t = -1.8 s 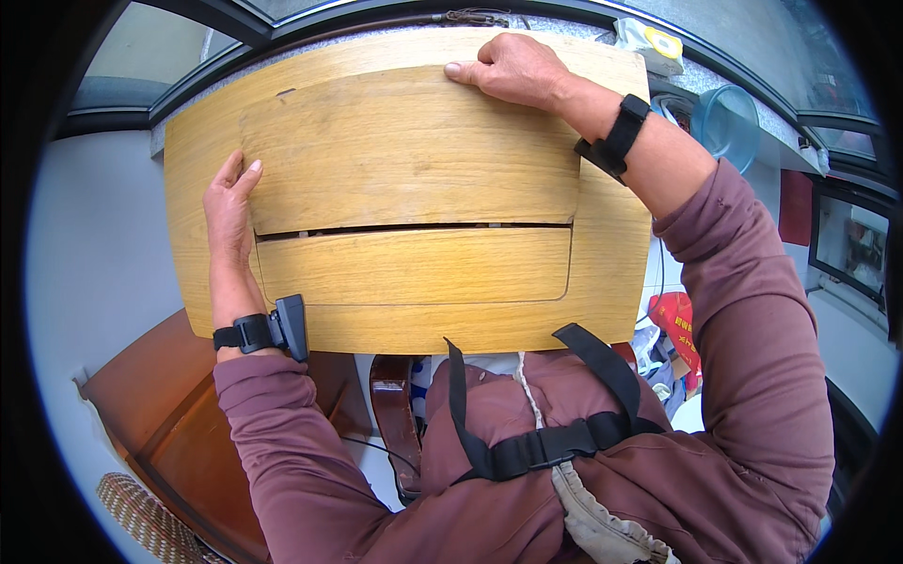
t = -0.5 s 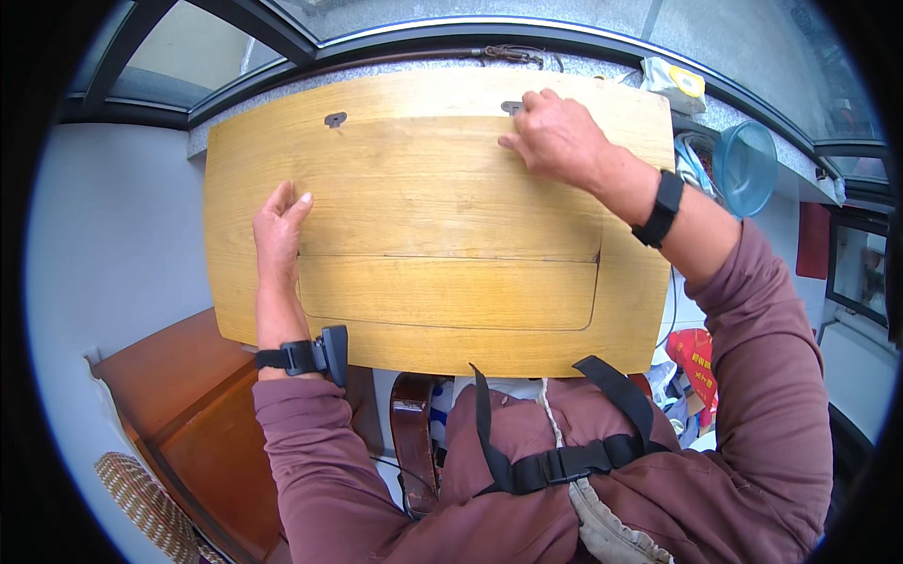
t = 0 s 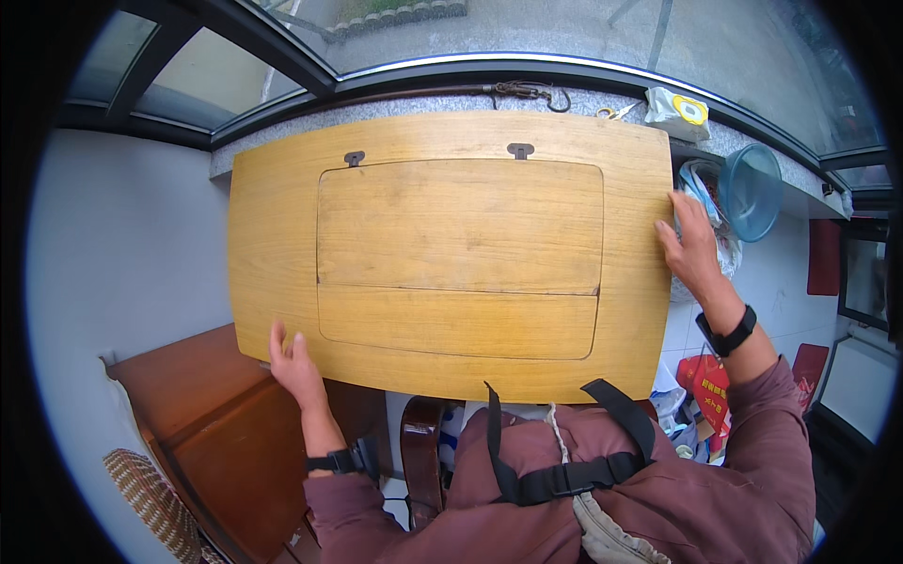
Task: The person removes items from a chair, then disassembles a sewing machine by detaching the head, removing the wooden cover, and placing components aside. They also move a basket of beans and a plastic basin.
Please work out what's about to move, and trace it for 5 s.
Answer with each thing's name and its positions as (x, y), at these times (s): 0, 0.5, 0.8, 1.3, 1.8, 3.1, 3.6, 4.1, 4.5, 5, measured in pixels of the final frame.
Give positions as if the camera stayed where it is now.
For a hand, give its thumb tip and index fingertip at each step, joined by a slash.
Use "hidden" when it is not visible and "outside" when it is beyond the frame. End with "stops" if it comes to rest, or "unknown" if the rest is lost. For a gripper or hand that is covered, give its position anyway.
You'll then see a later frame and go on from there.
translucent blue plastic basin: (751, 192) (751, 192) (751, 192) (751, 192) (751, 192) (751, 192) (751, 191) (780, 207) (787, 289) (785, 303)
left hand: (299, 335)/(278, 322) (320, 360)/(331, 352) (320, 359)/(335, 351) (320, 363)/(333, 364) (320, 362)/(333, 363) (590, 311)/(592, 334) (603, 309)/(602, 343) (586, 300)/(588, 339) (574, 292)/(578, 339) (723, 219)/(711, 236)
right hand: (662, 223)/(670, 196) (647, 254)/(647, 240) (633, 289)/(643, 267) (618, 310)/(622, 281) (619, 310)/(627, 281) (740, 244)/(731, 254) (731, 234)/(720, 239) (754, 251)/(748, 249) (757, 333)/(752, 332) (755, 356)/(750, 352)

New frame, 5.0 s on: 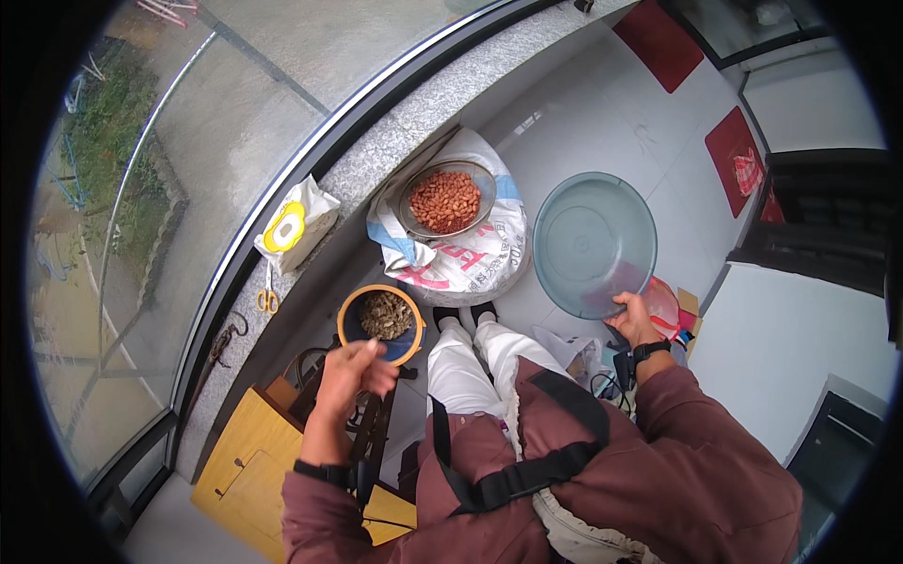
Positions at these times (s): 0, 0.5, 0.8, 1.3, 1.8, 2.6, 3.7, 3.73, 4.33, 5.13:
translucent blue plastic basin: (594, 245) (627, 273) (639, 289) (631, 275) (598, 245) (630, 247) (718, 307) (720, 307) (748, 236) (766, 146)
metal mesh basket of beans: (447, 199) (443, 204) (435, 207) (441, 230) (272, 471) hidden hidden hidden hidden hidden
left hand: (373, 343)/(387, 355) (441, 229)/(441, 251) (440, 234)/(445, 238) (427, 292)/(425, 268) (338, 518)/(308, 486) (445, 404)/(440, 396) (383, 252)/(389, 257) (389, 239)/(394, 245) (488, 91)/(489, 101) (625, 36)/(613, 43)
right hand: (616, 297)/(612, 288) (637, 332)/(631, 325) (643, 348)/(637, 343) (640, 329)/(634, 325) (625, 286)/(621, 282) (643, 297)/(636, 292) (676, 364)/(688, 359) (680, 362)/(689, 359) (720, 309)/(730, 300) (754, 195)/(751, 198)

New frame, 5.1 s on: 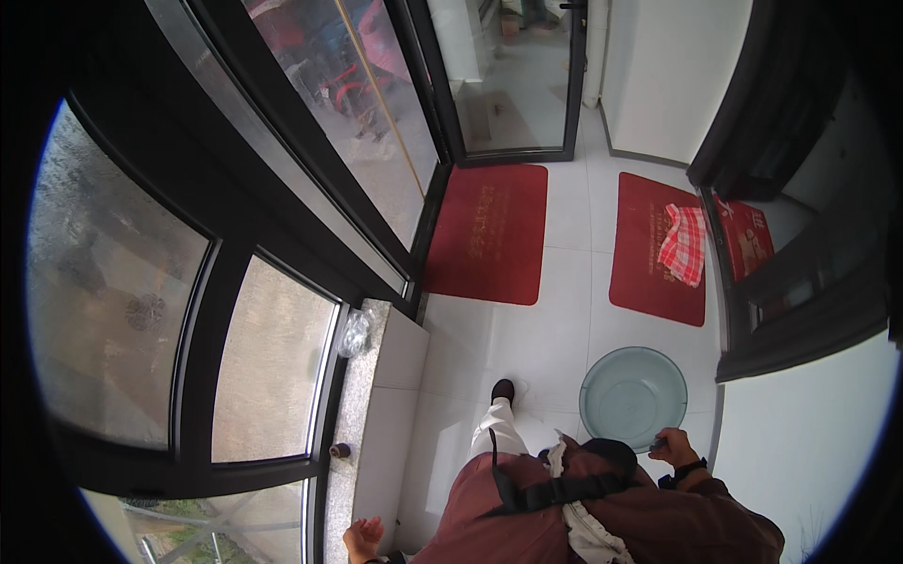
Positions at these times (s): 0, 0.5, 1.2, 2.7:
translucent blue plastic basin: (632, 399) (632, 334) (586, 209) (457, 130)
left hand: (362, 522)/(366, 521) (341, 413)/(346, 413) (359, 327)/(365, 329) (404, 83)/(400, 85)
right hand: (660, 434)/(659, 437) (662, 370)/(661, 373) (613, 222)/(614, 231) (481, 122)/(485, 126)

